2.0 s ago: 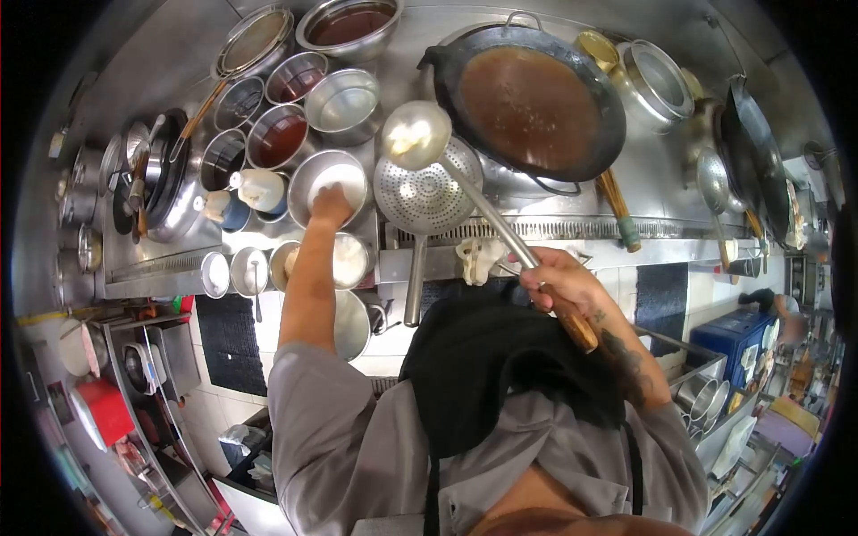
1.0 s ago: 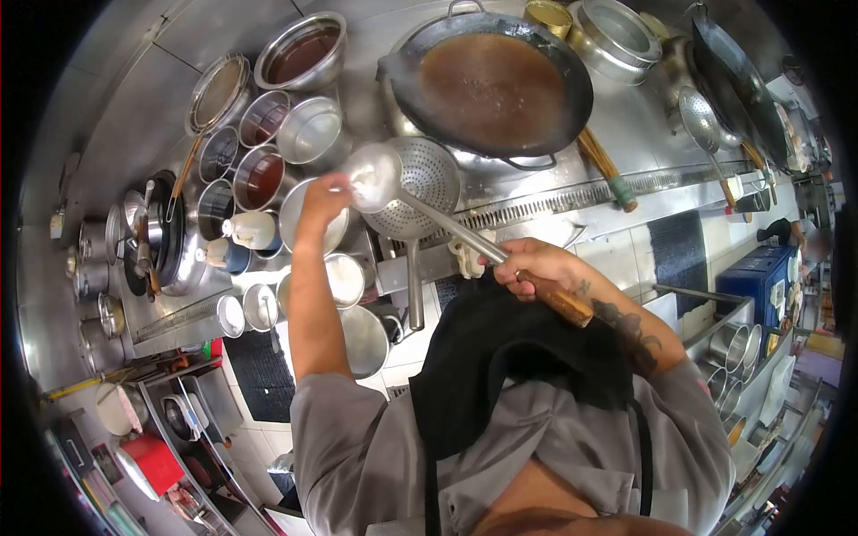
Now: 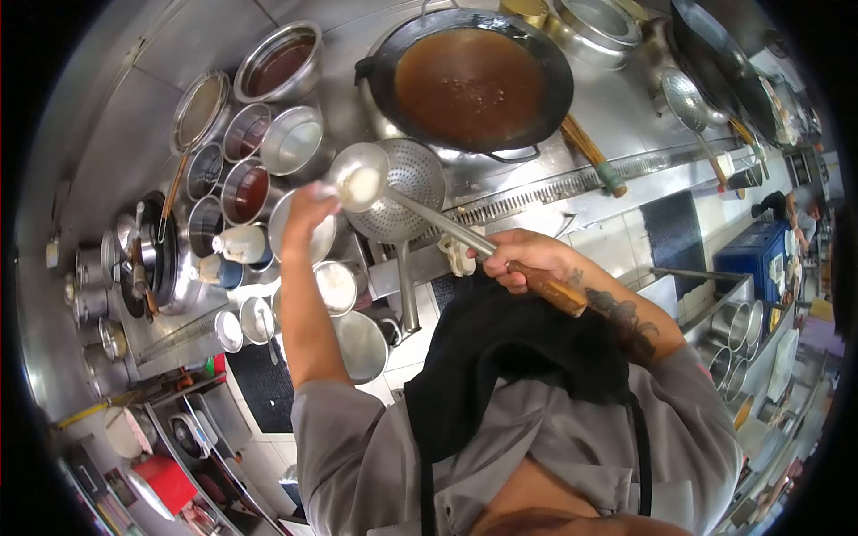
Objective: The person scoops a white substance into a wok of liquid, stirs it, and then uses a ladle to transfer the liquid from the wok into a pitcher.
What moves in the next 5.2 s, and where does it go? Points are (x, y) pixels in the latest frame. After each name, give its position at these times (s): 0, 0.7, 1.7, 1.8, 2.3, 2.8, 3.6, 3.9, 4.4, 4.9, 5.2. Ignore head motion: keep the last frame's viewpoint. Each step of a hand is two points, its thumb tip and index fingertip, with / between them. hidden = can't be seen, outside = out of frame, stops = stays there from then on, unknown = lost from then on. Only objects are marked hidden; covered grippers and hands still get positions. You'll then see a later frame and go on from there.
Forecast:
left hand: (335, 199)/(333, 191) (324, 223)/(310, 210) (334, 196)/(334, 193) (342, 196)/(340, 190) (324, 235)/(317, 230) (321, 228)/(318, 224) (326, 227)/(311, 203) (325, 230)/(310, 202) (326, 222)/(313, 204) (327, 197)/(327, 192) (318, 205)/(311, 196)

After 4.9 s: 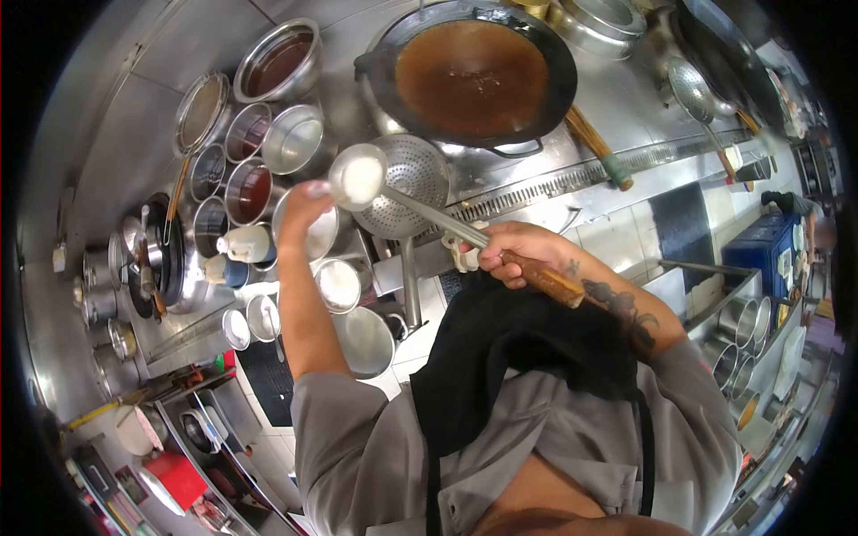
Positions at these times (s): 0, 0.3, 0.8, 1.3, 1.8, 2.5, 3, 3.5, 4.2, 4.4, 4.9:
metal ladle with wooden handle: (434, 216) (433, 216) (445, 221) (442, 222) (445, 219) (565, 108) (574, 92) (580, 95) (564, 108) (557, 97) (548, 107)
left hand: (329, 196)/(329, 190) (320, 204)/(313, 194) (325, 230)/(321, 222) (325, 225)/(323, 221) (345, 168)/(343, 156) (358, 186)/(351, 174) (385, 199)/(357, 188) (375, 208)/(351, 194) (378, 215)/(366, 206) (382, 216)/(368, 206) (391, 203)/(374, 187)
right hand: (490, 256)/(472, 253) (490, 253)/(470, 251) (488, 259)/(468, 256) (492, 259)/(472, 258) (502, 259)/(478, 256) (590, 159)/(579, 148) (613, 127)/(600, 125) (613, 131)/(604, 134) (607, 128)/(592, 133) (577, 145)/(571, 138) (561, 151)/(555, 150)

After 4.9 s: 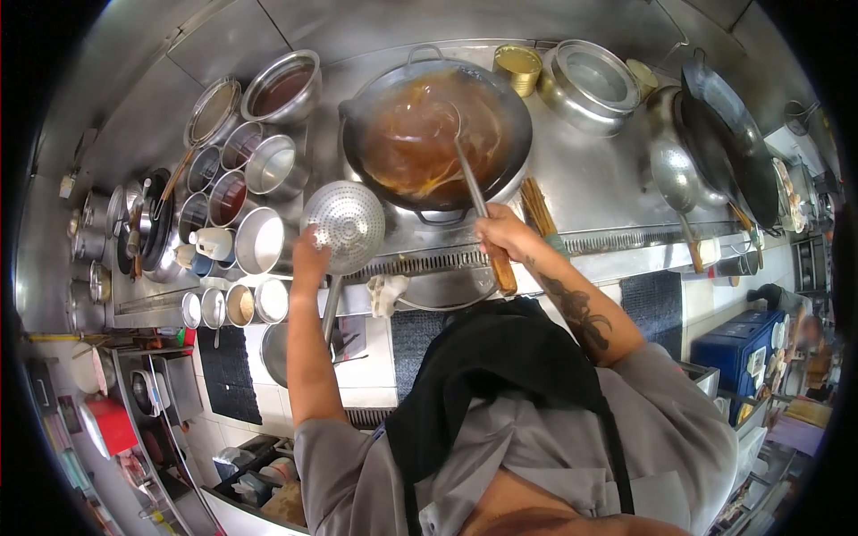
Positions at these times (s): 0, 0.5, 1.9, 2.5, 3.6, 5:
metal ladle with wooden handle: (471, 181) (481, 189) (490, 191) (475, 192) (484, 178) (482, 197)
left hand: (324, 242)/(314, 225) (315, 240)/(297, 219) (299, 236)/(294, 220) (304, 232)/(304, 226) (311, 253)/(307, 250) (276, 399)/(255, 397)
right hand: (472, 225)/(470, 223) (501, 235)/(492, 231) (518, 228)/(510, 228) (475, 247)/(476, 244) (495, 223)/(501, 224) (504, 239)/(500, 237)

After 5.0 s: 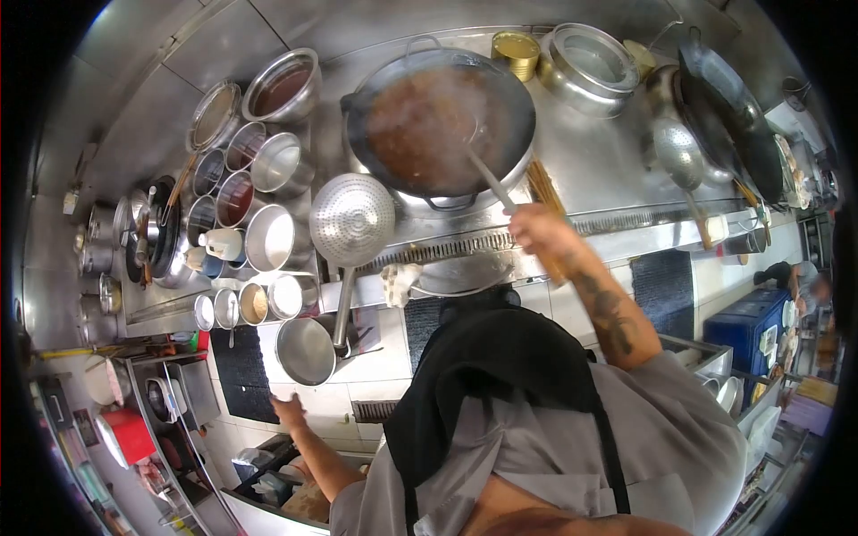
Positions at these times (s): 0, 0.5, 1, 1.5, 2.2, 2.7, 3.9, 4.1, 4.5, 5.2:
metal ladle with wooden handle: (491, 180) (498, 171) (498, 168) (477, 171) (477, 175) (497, 170) (508, 156) (515, 123) (481, 156) (494, 177)
left hand: (293, 395)/(272, 394) (341, 416)/(335, 417) (341, 411)/(335, 410) (346, 411)/(346, 411) (345, 408)/(345, 408) (341, 410)/(343, 410) (344, 412)/(346, 411) (344, 414)/(345, 413) (345, 414)/(347, 413) (353, 414)/(353, 411)
right hand: (514, 220)/(510, 219) (532, 192)/(522, 194) (520, 215)/(521, 211) (487, 221)/(486, 216) (480, 205)/(482, 206) (525, 200)/(521, 201) (538, 206)/(535, 197) (540, 168)/(537, 149) (502, 179)/(498, 181) (524, 214)/(520, 214)

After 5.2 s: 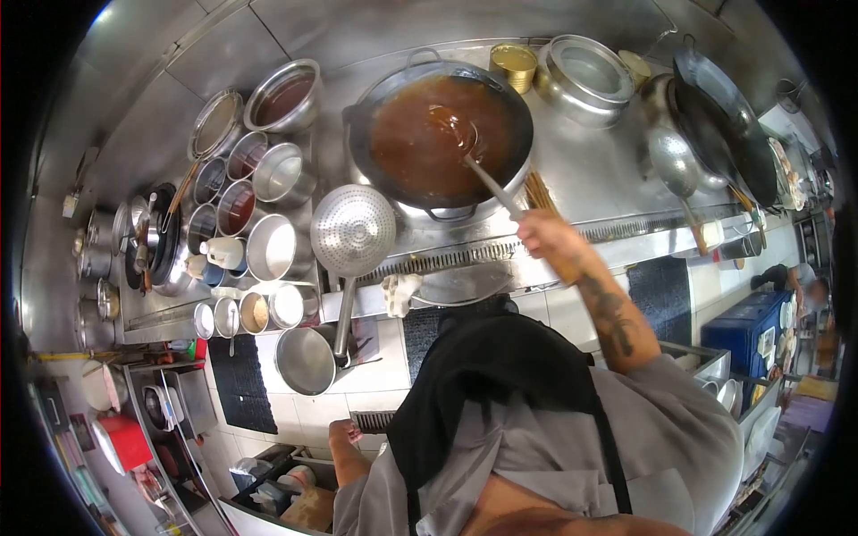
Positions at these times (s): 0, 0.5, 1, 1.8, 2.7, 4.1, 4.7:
metal ladle with wooden handle: (493, 188) (520, 187) (518, 180) (489, 194) (513, 126) (507, 188) (505, 178)
left hand: (353, 423)/(353, 420) (353, 425)/(353, 420) (352, 423)/(353, 422) (358, 423)/(360, 423) (359, 422)/(361, 422) (354, 409)/(355, 410) (358, 394)/(357, 398)
right hand: (523, 224)/(520, 224) (552, 220)/(549, 222) (539, 219)/(536, 215) (523, 209)/(506, 210) (552, 182)/(544, 162) (544, 214)/(536, 216) (527, 218)/(526, 220)

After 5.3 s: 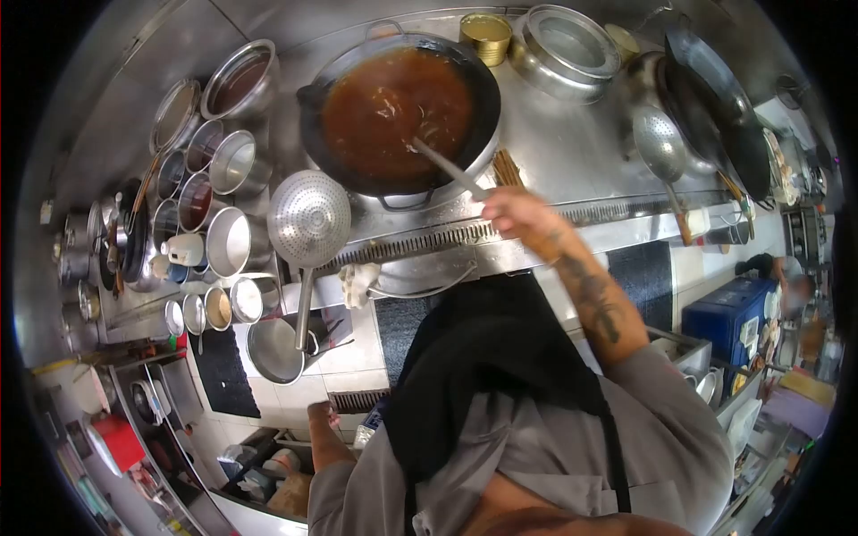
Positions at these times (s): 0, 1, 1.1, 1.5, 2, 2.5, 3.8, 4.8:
metal ladle with wooden handle: (457, 174) (469, 171) (449, 169) (479, 175) (438, 197) (458, 135) (428, 178) (453, 192)
left hand: (329, 401)/(329, 403) (330, 424)/(331, 423) (330, 420)/(330, 419) (326, 410)/(326, 409) (317, 410)/(318, 407) (323, 413)/(324, 413) (324, 417)/(325, 417) (330, 429)/(328, 433)
right hand: (493, 202)/(490, 203) (502, 211)/(498, 211) (461, 218)/(464, 211) (496, 223)/(500, 223) (477, 207)/(467, 215) (493, 206)/(480, 182) (437, 217)/(435, 219) (500, 219)/(493, 224)

